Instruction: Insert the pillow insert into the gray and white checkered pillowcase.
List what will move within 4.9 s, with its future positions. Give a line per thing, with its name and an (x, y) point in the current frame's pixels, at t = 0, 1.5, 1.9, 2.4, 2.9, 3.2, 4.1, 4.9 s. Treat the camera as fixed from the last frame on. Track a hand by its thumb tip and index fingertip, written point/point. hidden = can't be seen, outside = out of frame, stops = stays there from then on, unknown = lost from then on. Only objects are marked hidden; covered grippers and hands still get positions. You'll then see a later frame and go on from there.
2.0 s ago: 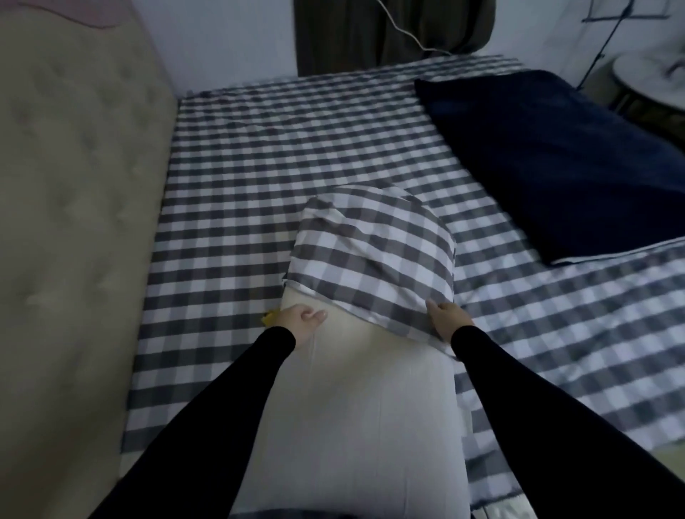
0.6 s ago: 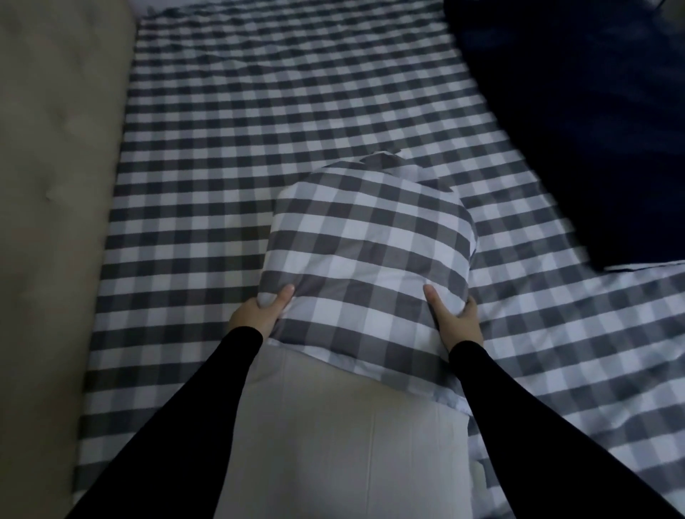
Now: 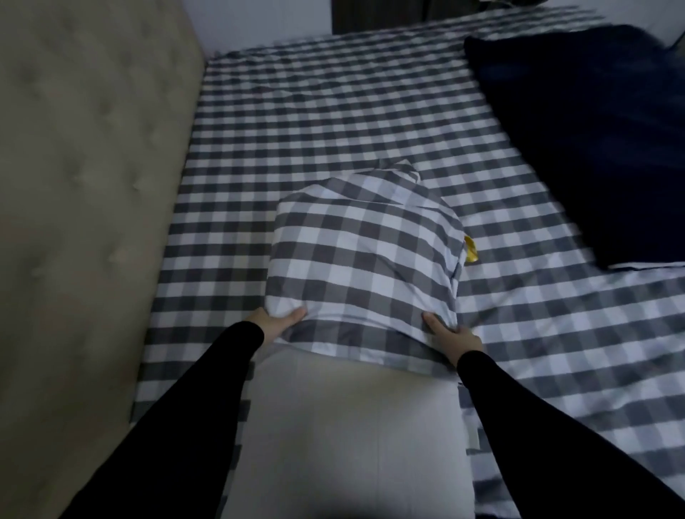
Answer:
white pillow insert: (359, 401) (367, 308) (368, 324) (374, 331) (377, 337) (413, 356) (387, 384) (393, 366)
gray and white checkered pillowcase: (366, 270) (364, 209) (360, 220) (368, 225) (375, 223) (378, 244) (365, 264) (370, 256)
left hand: (313, 304)/(282, 315) (311, 232)/(286, 248) (313, 250)/(290, 270) (304, 249)/(305, 270) (292, 264)/(294, 270) (298, 298)/(301, 313) (300, 340)/(280, 342) (317, 318)/(286, 322)
right hand: (423, 309)/(444, 329) (416, 219)/(446, 238) (415, 241)/(443, 251) (443, 276)/(465, 283) (421, 287)/(467, 270) (324, 392)/(337, 306) (433, 302)/(443, 288) (472, 305)/(480, 296)

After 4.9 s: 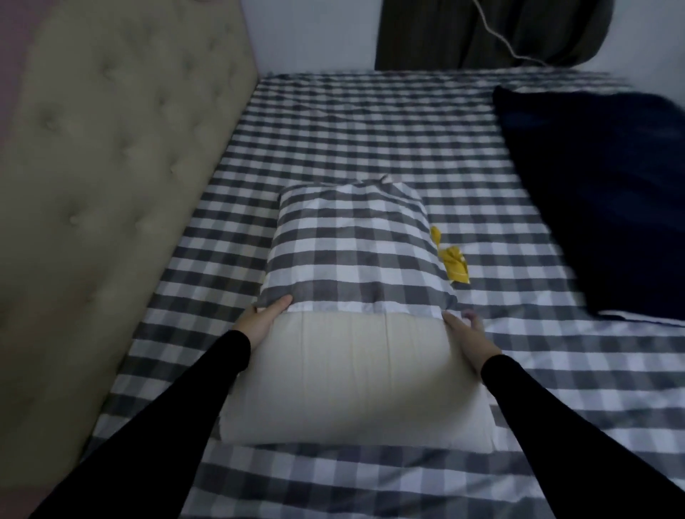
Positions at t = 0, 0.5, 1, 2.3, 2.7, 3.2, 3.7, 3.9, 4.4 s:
white pillow insert: (359, 353) (392, 157) (372, 112) (363, 66) outside outside outside outside outside
gray and white checkered pillowcase: (355, 249) (379, 243) (360, 200) (364, 165) (367, 143) (375, 148) (372, 144) (378, 111) (380, 130)
left hand: (294, 292)/(271, 297) (258, 177)/(258, 150) (327, 144)/(286, 118) (298, 121)/(290, 129) (289, 80)/(272, 67) (295, 98)/(261, 90) (324, 88)/(267, 67) outside outside
right hand: (442, 310)/(455, 307) (470, 215)/(474, 217) (423, 178)/(466, 113) (440, 124)/(444, 122) (462, 59)/(477, 64) (471, 37)/(464, 43) (469, 37)/(465, 29) outside (478, 24)/(495, 38)

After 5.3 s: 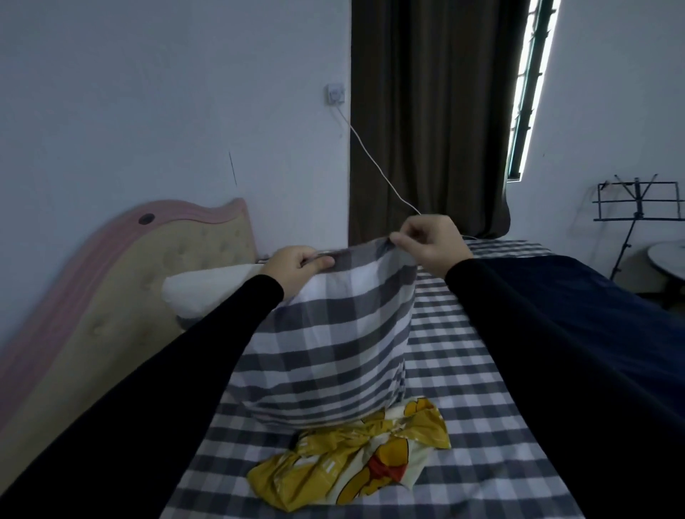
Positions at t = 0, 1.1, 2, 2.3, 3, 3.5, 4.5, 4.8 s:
gray and white checkered pillowcase: (326, 340) (306, 337) (285, 305) (299, 329) (283, 339) (313, 366) (329, 379) (321, 396)
left hand: (332, 258)/(310, 275) (212, 275)/(198, 289) (236, 219)/(224, 230) (235, 259)/(231, 268) (230, 292)/(216, 298) (263, 310)/(267, 314) (238, 290)/(222, 308) (244, 330)/(209, 336)
right hand: (389, 235)/(401, 248) (289, 260)/(313, 266) (279, 199)/(305, 213) (308, 236)/(320, 256) (307, 250)/(321, 254) (402, 305)/(399, 300) (413, 260)/(407, 272) (399, 309)/(412, 304)

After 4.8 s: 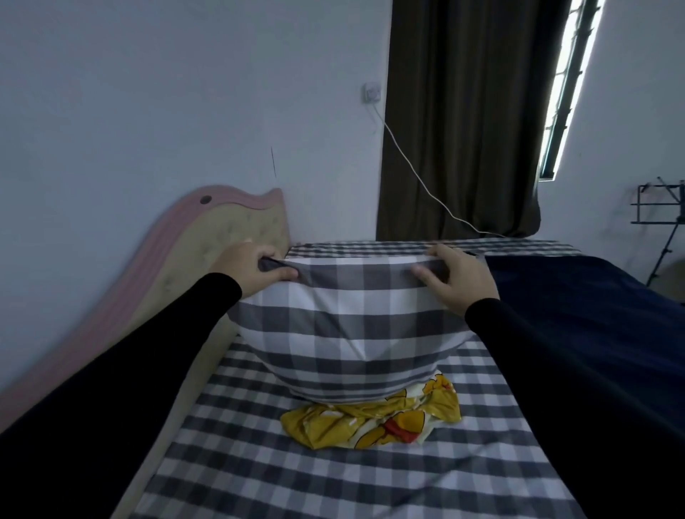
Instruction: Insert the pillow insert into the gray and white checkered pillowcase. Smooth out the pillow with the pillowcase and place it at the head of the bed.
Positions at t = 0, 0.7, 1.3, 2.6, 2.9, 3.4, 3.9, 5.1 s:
gray and white checkered pillowcase: (353, 324) (354, 326) (351, 320) (347, 278) (353, 276) (281, 302) (244, 369) (272, 384)
left hand: (298, 272)/(274, 273) (305, 272)/(286, 282) (360, 321)/(360, 275) (298, 243)/(279, 251) (311, 244)/(288, 239) (235, 197)/(217, 205) (217, 286)/(203, 293) (264, 338)/(251, 329)
right hand: (416, 264)/(428, 263) (415, 267)/(422, 279) (404, 275)/(416, 277) (402, 245)/(434, 234) (403, 237)/(432, 233) (340, 212)/(362, 224) (305, 299)/(326, 319) (299, 336)/(316, 331)

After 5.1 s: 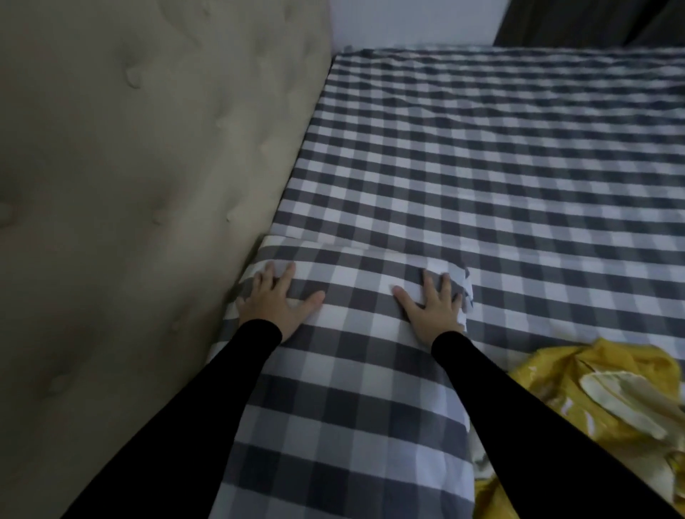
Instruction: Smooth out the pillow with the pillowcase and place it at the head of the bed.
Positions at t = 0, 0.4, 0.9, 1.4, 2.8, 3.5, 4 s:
gray and white checkered pillowcase: (348, 391) (339, 397) (327, 466) (319, 478) (307, 509) (315, 434) (329, 378)
left hand: (321, 292)/(290, 261) (277, 307)/(243, 291) (210, 431)/(196, 416) outside/(260, 462) outside/(167, 510) (427, 456)/(402, 389) (437, 284)/(418, 257)
right hand: (394, 289)/(424, 269) (424, 328)/(456, 312) (413, 455)/(444, 427) outside/(393, 496) outside (452, 351)/(432, 373) (445, 282)/(441, 296)

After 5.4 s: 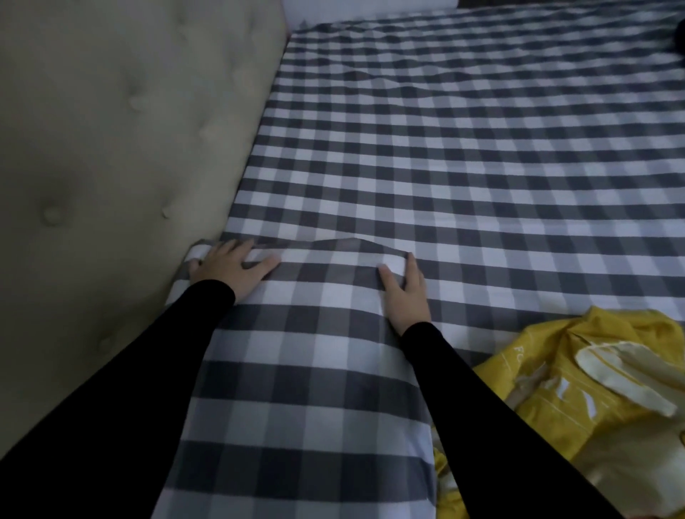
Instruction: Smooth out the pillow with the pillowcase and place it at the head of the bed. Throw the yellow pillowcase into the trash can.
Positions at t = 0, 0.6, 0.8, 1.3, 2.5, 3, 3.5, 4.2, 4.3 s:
gray and white checkered pillowcase: (305, 380) (287, 420) (287, 427) (274, 473) stops
yellow cartoon pillowcase: (583, 412) (583, 412) (583, 412) (583, 412) (569, 429) (562, 439) outside hidden hidden
left hand: (279, 254)/(250, 240) (273, 336)/(252, 291) (247, 365)/(211, 321) (182, 473)/(133, 441) (602, 436)/(485, 384) (586, 459)/(509, 425) outside unknown
right hand: (380, 264)/(407, 250) (310, 344)/(326, 302) (296, 367)/(313, 319) (378, 480)/(403, 426) (642, 433)/outside (658, 453)/(667, 396) outside unknown

